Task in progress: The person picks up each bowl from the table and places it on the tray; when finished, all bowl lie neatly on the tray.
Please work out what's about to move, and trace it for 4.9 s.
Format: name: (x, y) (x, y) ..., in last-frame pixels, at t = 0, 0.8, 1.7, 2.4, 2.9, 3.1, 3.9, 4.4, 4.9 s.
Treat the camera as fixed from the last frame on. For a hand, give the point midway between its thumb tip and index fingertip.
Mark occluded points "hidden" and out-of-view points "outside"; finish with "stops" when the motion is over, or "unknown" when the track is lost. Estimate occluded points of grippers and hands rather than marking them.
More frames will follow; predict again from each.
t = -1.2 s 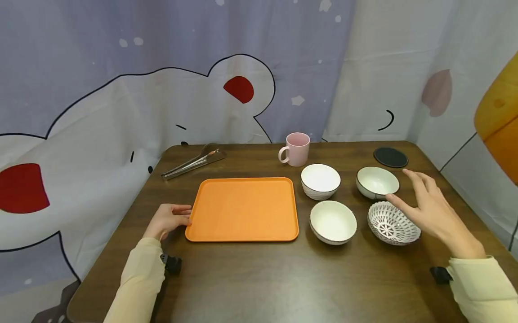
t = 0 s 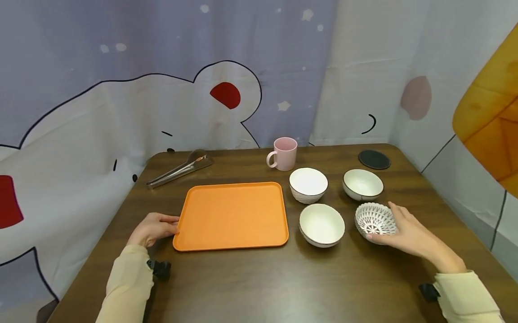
white lattice bowl: (376, 222) (375, 221) (375, 216) (364, 207) (342, 203) (333, 201) (299, 194) (278, 189) (258, 186)
right hand: (374, 216) (371, 221) (370, 217) (361, 207) (338, 204) (330, 201) (296, 194) (276, 190) (257, 186)

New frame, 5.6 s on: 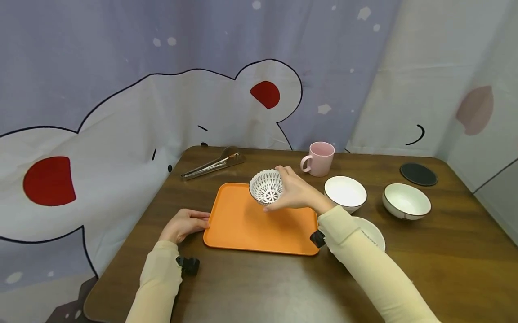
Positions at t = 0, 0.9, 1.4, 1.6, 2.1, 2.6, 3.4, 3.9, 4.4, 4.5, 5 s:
white lattice bowl: (267, 188) (237, 193) stops
right hand: (267, 188) (238, 191) (235, 192) (235, 190) (237, 187) (239, 182) (246, 179) (257, 176) (270, 175) (275, 174) (293, 174)

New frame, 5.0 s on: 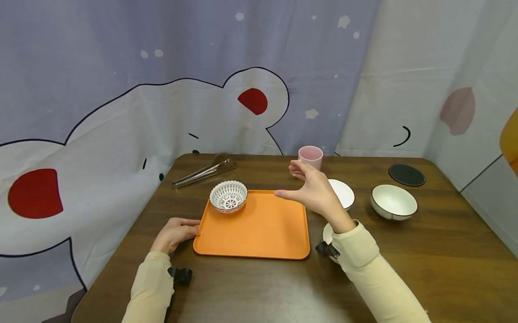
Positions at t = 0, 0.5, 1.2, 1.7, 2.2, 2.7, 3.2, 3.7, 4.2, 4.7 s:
pale green bowl with dark rim: (394, 203) (394, 203) (394, 203) (394, 203) (393, 202) (392, 202) (394, 203) (400, 200) (391, 193) (376, 193)
right hand: (279, 179) (303, 178) (349, 175) (373, 183) (389, 194) (387, 200) (390, 201) (396, 198) (388, 192) (371, 191)

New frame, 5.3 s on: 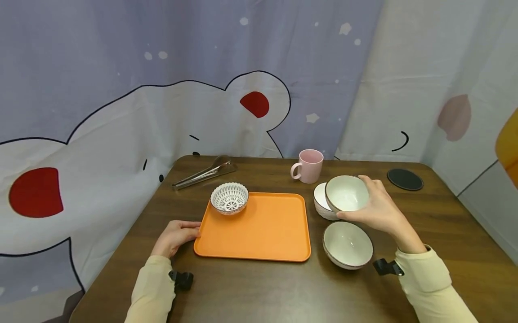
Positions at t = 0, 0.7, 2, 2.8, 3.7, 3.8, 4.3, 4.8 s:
pale green bowl with dark rim: (347, 196) (310, 196) (280, 200) stops
right hand: (343, 194) (307, 194) (279, 198) (278, 196) (280, 189) (281, 189) (283, 191) (278, 205)

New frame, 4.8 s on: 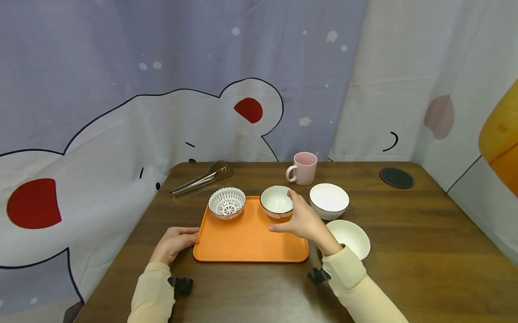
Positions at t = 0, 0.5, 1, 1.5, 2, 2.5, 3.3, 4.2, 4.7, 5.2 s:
cream bowl with thin rim: (346, 241) (346, 241) (346, 241) (346, 241) (346, 241) (344, 241) (342, 240) (326, 235) (306, 231) (287, 232)
right hand: (276, 207) (282, 217) (295, 222) (312, 221) (332, 226) (341, 238) (337, 238) (322, 234) (304, 231) (285, 231)

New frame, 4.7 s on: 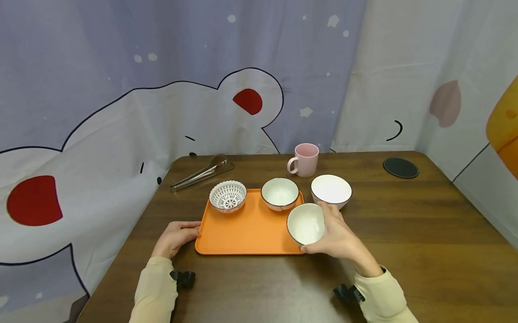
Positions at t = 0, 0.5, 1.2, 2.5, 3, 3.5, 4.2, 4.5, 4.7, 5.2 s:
cream bowl with thin rim: (308, 225) (288, 226) (267, 227) (234, 229) (223, 229) stops
right hand: (306, 224) (286, 225) (266, 224) (234, 225) (224, 225) (222, 223) (228, 220) (239, 215) (246, 215) (263, 209)

